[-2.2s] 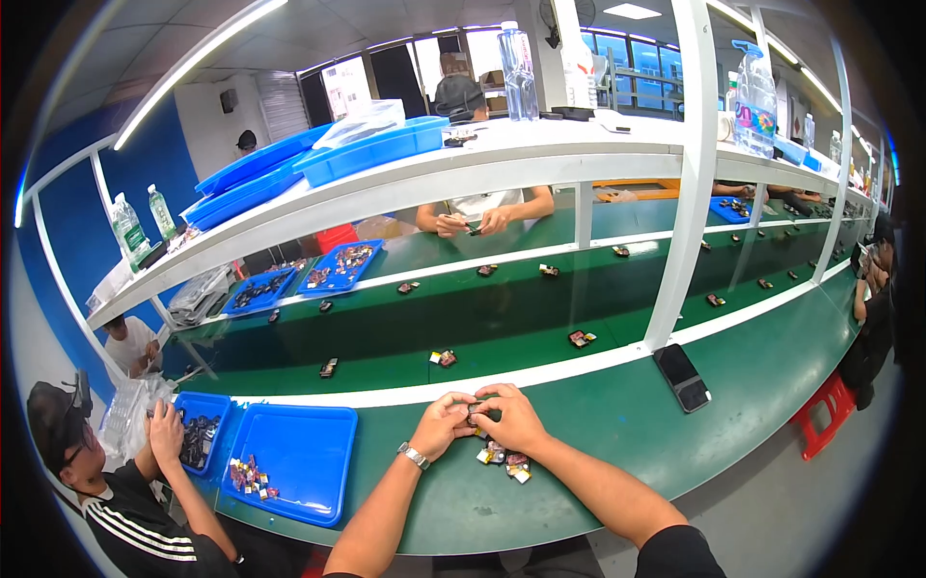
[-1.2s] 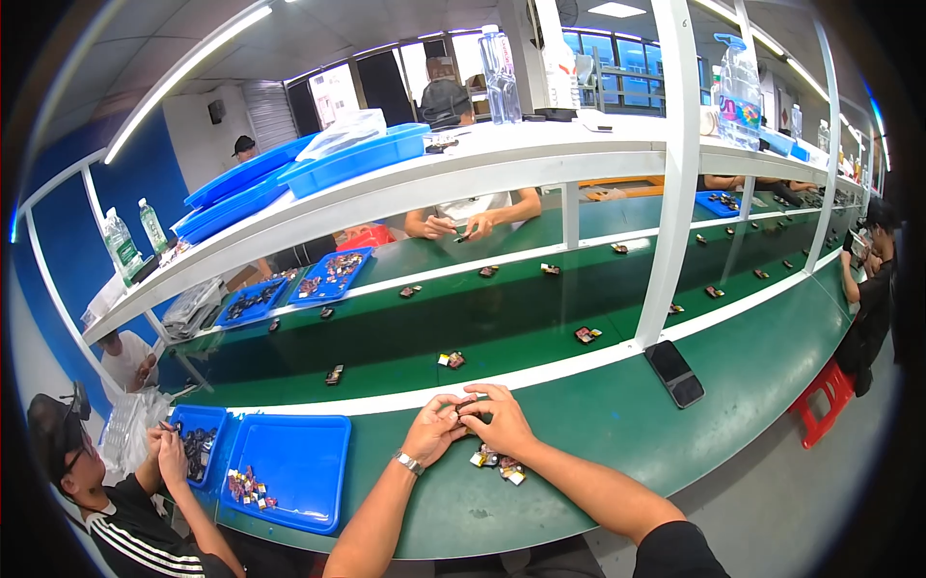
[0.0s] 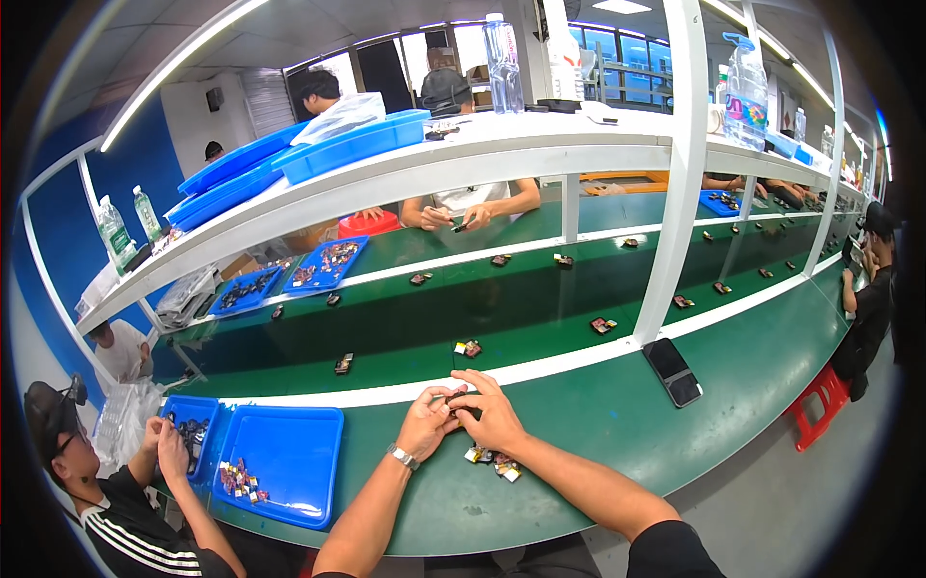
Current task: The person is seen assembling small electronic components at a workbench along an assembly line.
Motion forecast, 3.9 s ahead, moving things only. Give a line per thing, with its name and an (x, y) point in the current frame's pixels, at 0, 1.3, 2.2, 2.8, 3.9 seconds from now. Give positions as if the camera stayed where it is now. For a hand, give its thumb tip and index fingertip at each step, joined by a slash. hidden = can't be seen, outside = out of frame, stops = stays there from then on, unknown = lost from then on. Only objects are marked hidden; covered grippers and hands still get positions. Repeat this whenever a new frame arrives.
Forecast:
small black electronic module with yellow-tipped battery: (453, 402) (443, 409) (418, 358) (525, 340) (525, 340)
small black electronic module with yellow-tipped battery: (467, 348) (467, 348) (467, 348) (455, 366) (446, 404)
right hand: (457, 413)/(451, 405) (464, 409)/(460, 400) (456, 365)/(458, 347) (506, 371)/(502, 338) (471, 413)/(470, 408)

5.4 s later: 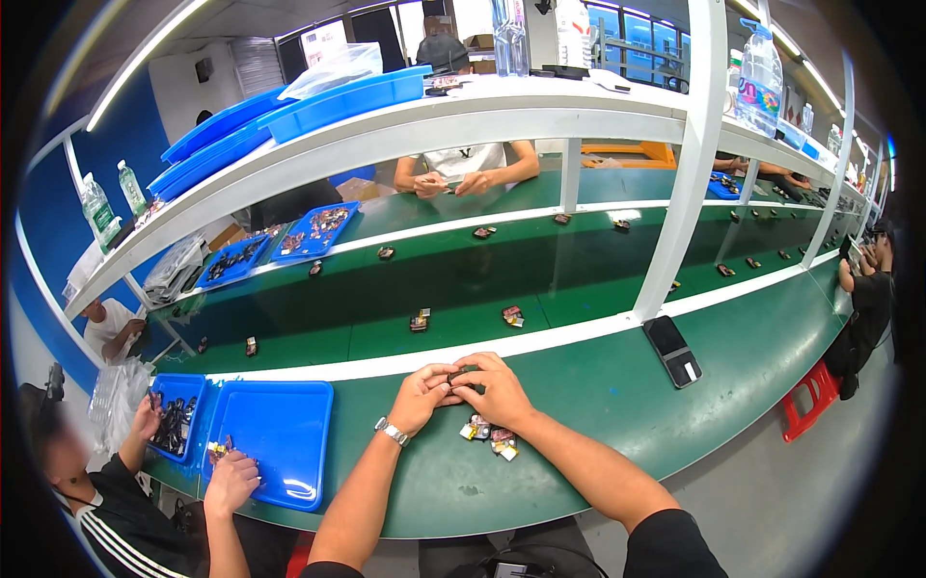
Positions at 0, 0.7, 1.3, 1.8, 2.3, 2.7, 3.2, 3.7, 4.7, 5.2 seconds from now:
small black electronic module with yellow-tipped battery: (453, 381) (445, 384) (454, 380) (457, 382) (453, 380) (447, 378) (466, 359) (452, 318) stops
small black electronic module with yellow-tipped battery: (420, 319) (420, 319) (420, 319) (420, 319) (420, 319) (420, 319) (420, 319) (425, 350) (435, 410) (458, 404)
left hand: (447, 386)/(456, 370) (444, 382)/(450, 371) (446, 380)/(452, 366) (449, 382)/(456, 369) (447, 381)/(455, 369) (446, 380)/(450, 368) (428, 364)/(423, 349) (419, 365)/(416, 360) (445, 372)/(457, 357) (450, 383)/(459, 366)
right hand: (459, 390)/(457, 383) (455, 392)/(451, 386) (460, 383)/(457, 373) (462, 380)/(462, 375) (458, 385)/(457, 378) (457, 389)/(452, 372) (445, 364)/(445, 348) (462, 310)/(485, 287) (465, 391)/(457, 373) (465, 390)/(463, 384)

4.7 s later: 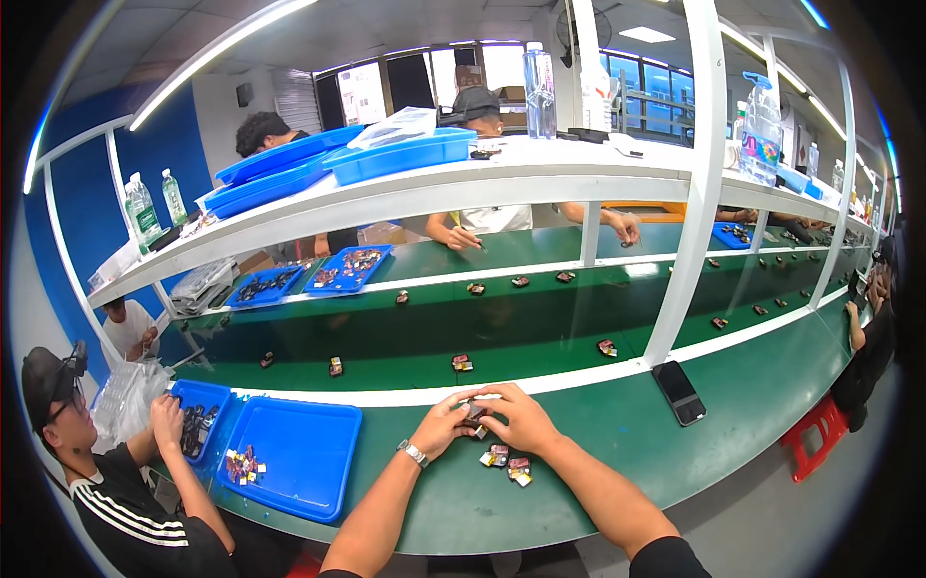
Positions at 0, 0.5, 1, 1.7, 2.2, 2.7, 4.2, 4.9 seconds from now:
small black electronic module with yellow-tipped battery: (475, 416) (489, 414) (490, 413) (492, 414) (491, 414) (493, 410) (487, 406) (474, 406)
left hand: (468, 405)/(479, 393) (472, 416)/(481, 402) (474, 426)/(479, 404) (467, 416)/(475, 403) stops

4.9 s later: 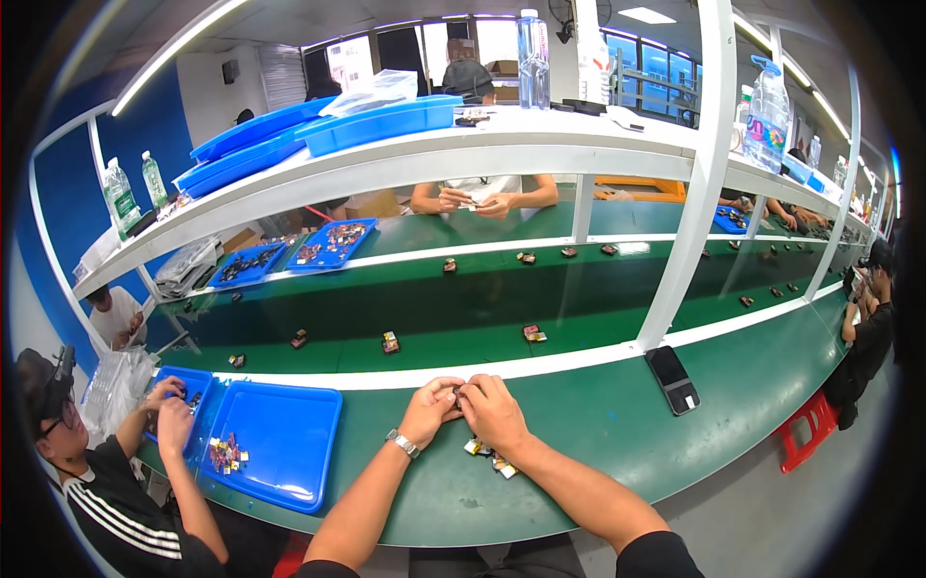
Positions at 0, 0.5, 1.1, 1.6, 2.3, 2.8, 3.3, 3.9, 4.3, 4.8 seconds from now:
small black electronic module with yellow-tipped battery: (534, 334) (534, 334) (534, 334) (543, 325) (526, 320) (540, 335) (573, 333) stops
small black electronic module with yellow-tipped battery: (457, 396) (460, 395) (571, 315) (586, 318) (610, 322) stops
small black electronic module with yellow-tipped battery: (389, 342) (389, 342) (389, 342) (389, 342) (389, 342) (389, 342) (396, 343) (411, 401) (462, 384) (463, 384)
left hand: (454, 394)/(462, 383) (455, 394)/(461, 383) (458, 393)/(459, 377) (461, 399)/(470, 392) (461, 400)/(470, 395) (464, 397)/(472, 392) (433, 375)/(435, 372) (445, 384)/(456, 384) (449, 389)/(455, 379) (449, 392)/(455, 382)
right hand: (464, 401)/(464, 392) (464, 398)/(466, 392) (562, 328)/(571, 308) (552, 338)/(567, 312) (530, 334)/(534, 310) (535, 344)/(547, 317) (446, 346)/(466, 320) (468, 407)/(458, 378) (466, 395)/(463, 383) (464, 396)/(461, 387)

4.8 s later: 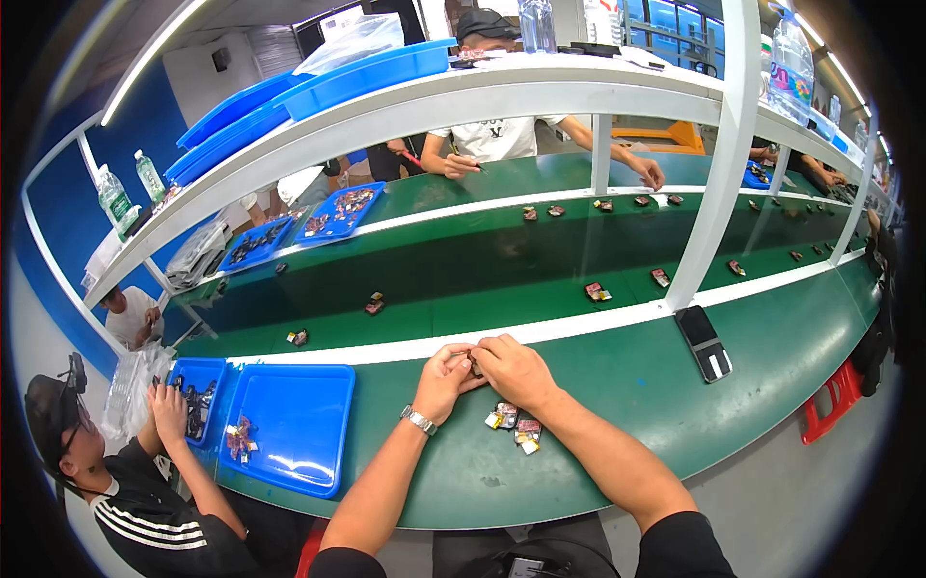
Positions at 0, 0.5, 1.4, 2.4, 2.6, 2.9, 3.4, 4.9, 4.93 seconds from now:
small black electronic module with yellow-tipped battery: (475, 366) (483, 362) (502, 373) (503, 376) (504, 381) (502, 374) (504, 374) (502, 367) (501, 366)

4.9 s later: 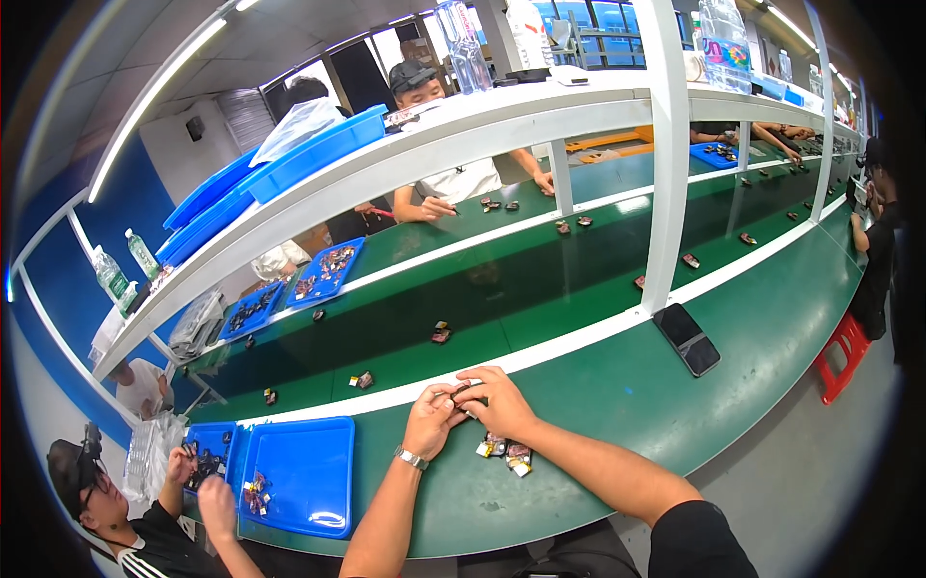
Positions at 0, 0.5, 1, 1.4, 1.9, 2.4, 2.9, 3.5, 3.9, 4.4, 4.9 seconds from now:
small black electronic module with yellow-tipped battery: (460, 400) (460, 397) (463, 400) (467, 401) (466, 399) (460, 399) (453, 399) (499, 363) (527, 340) (559, 313) (559, 313)
small black electronic module with yellow-tipped battery: (440, 332) (440, 332) (440, 332) (440, 332) (440, 332) (440, 332) (440, 332) (440, 332) (367, 375) (343, 453) (398, 428)
left hand: (450, 400)/(452, 390) (452, 400)/(452, 390) (454, 398)/(456, 386) (457, 398)/(461, 386) (457, 398)/(461, 387) (457, 397)/(458, 386) (454, 396)/(456, 384) (462, 397)/(466, 383) (458, 387)/(464, 382) (455, 389)/(464, 375) (470, 401)/(478, 387)
right hand: (467, 405)/(459, 398) (466, 406)/(455, 399) (472, 399)/(465, 393) (476, 394)/(467, 389) (467, 400)/(470, 393) (470, 400)/(466, 394) (462, 410)/(457, 393) (523, 319)/(533, 295) (494, 347)/(487, 309) (493, 399)/(485, 372) (487, 392)/(489, 386)

